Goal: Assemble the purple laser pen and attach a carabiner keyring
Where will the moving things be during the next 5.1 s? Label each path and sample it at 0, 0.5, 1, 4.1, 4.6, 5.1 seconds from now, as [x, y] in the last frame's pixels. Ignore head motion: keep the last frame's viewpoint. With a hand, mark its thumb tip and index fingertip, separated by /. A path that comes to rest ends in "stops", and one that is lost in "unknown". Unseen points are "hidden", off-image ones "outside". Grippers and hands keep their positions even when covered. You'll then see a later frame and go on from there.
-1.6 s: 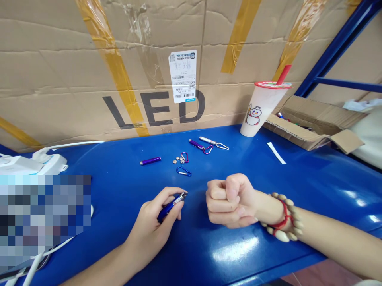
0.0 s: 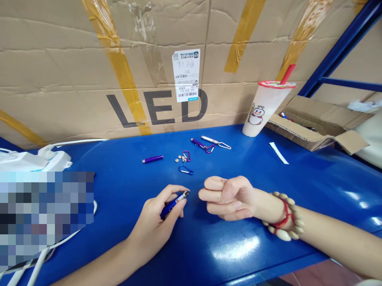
right hand: [225, 201]/[229, 190] [223, 199]/[226, 188] [213, 194]/[216, 185] unknown

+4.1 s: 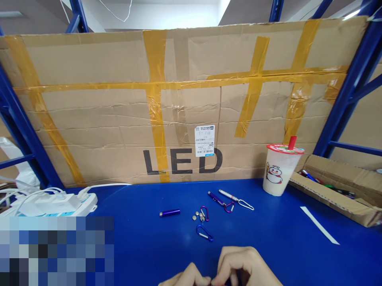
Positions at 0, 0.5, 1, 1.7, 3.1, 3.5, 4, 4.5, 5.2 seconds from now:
blue laser pen: hidden outside [202, 285] outside outside outside outside outside outside

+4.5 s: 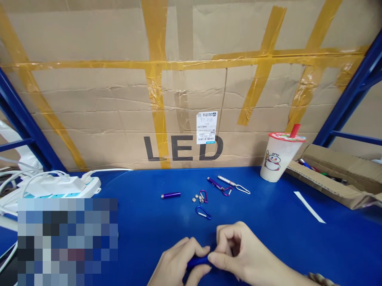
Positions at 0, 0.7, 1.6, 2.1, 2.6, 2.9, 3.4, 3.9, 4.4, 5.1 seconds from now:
blue laser pen: [200, 261] [202, 256] [199, 246] [202, 253] [204, 260] [203, 261] [202, 260] [198, 251] [195, 248] [182, 240]
blue carabiner keyring: [203, 213] [203, 213] [203, 213] [203, 213] [203, 213] [203, 213] [203, 213] [203, 213] [203, 213] [203, 244]
left hand: [202, 261]/[204, 264] [203, 258]/[219, 252] [198, 247]/[207, 253] [201, 253]/[210, 261] [204, 261]/[205, 273] [205, 261]/[208, 272] [205, 259]/[206, 269] [206, 253]/[213, 251] [206, 249]/[206, 253] [199, 235]/[191, 243]
right hand: [203, 268]/[228, 261] [206, 264]/[226, 258] [216, 247]/[207, 242] [220, 249]/[212, 251] [219, 253]/[215, 260] [215, 255]/[215, 262] [213, 252]/[214, 262] [211, 250]/[210, 246] [210, 239]/[207, 224] [208, 249]/[207, 247]

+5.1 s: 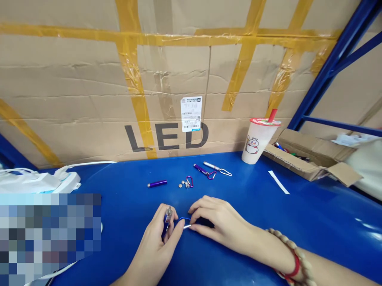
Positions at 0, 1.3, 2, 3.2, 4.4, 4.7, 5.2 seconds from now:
blue laser pen: [167, 223] [172, 233] [174, 235] [181, 231] [178, 226] [180, 227] [193, 193]
blue carabiner keyring: [187, 223] [189, 236] [192, 235] [193, 217] [193, 216] [197, 220] [209, 195]
left hand: [183, 216]/[176, 224] [186, 222]/[177, 240] [187, 225]/[179, 244] [187, 229]/[185, 249] [187, 223]/[190, 222] [185, 226]/[182, 221] [178, 227]/[182, 209]
right hand: [191, 228]/[191, 226] [189, 243]/[190, 238] [188, 237]/[193, 243] [195, 222]/[190, 219] [193, 226]/[180, 203] [193, 225]/[181, 216] [201, 196]/[196, 193]

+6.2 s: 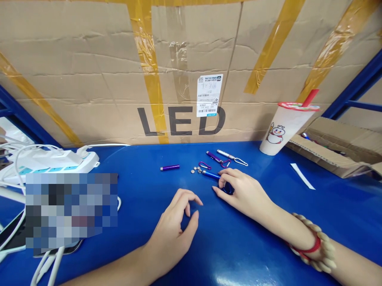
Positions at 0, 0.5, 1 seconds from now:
blue laser pen: [213, 176] [221, 173] [217, 163]
right hand: [216, 185]/[222, 188] [225, 180]/[231, 184] [223, 179]/[221, 170]

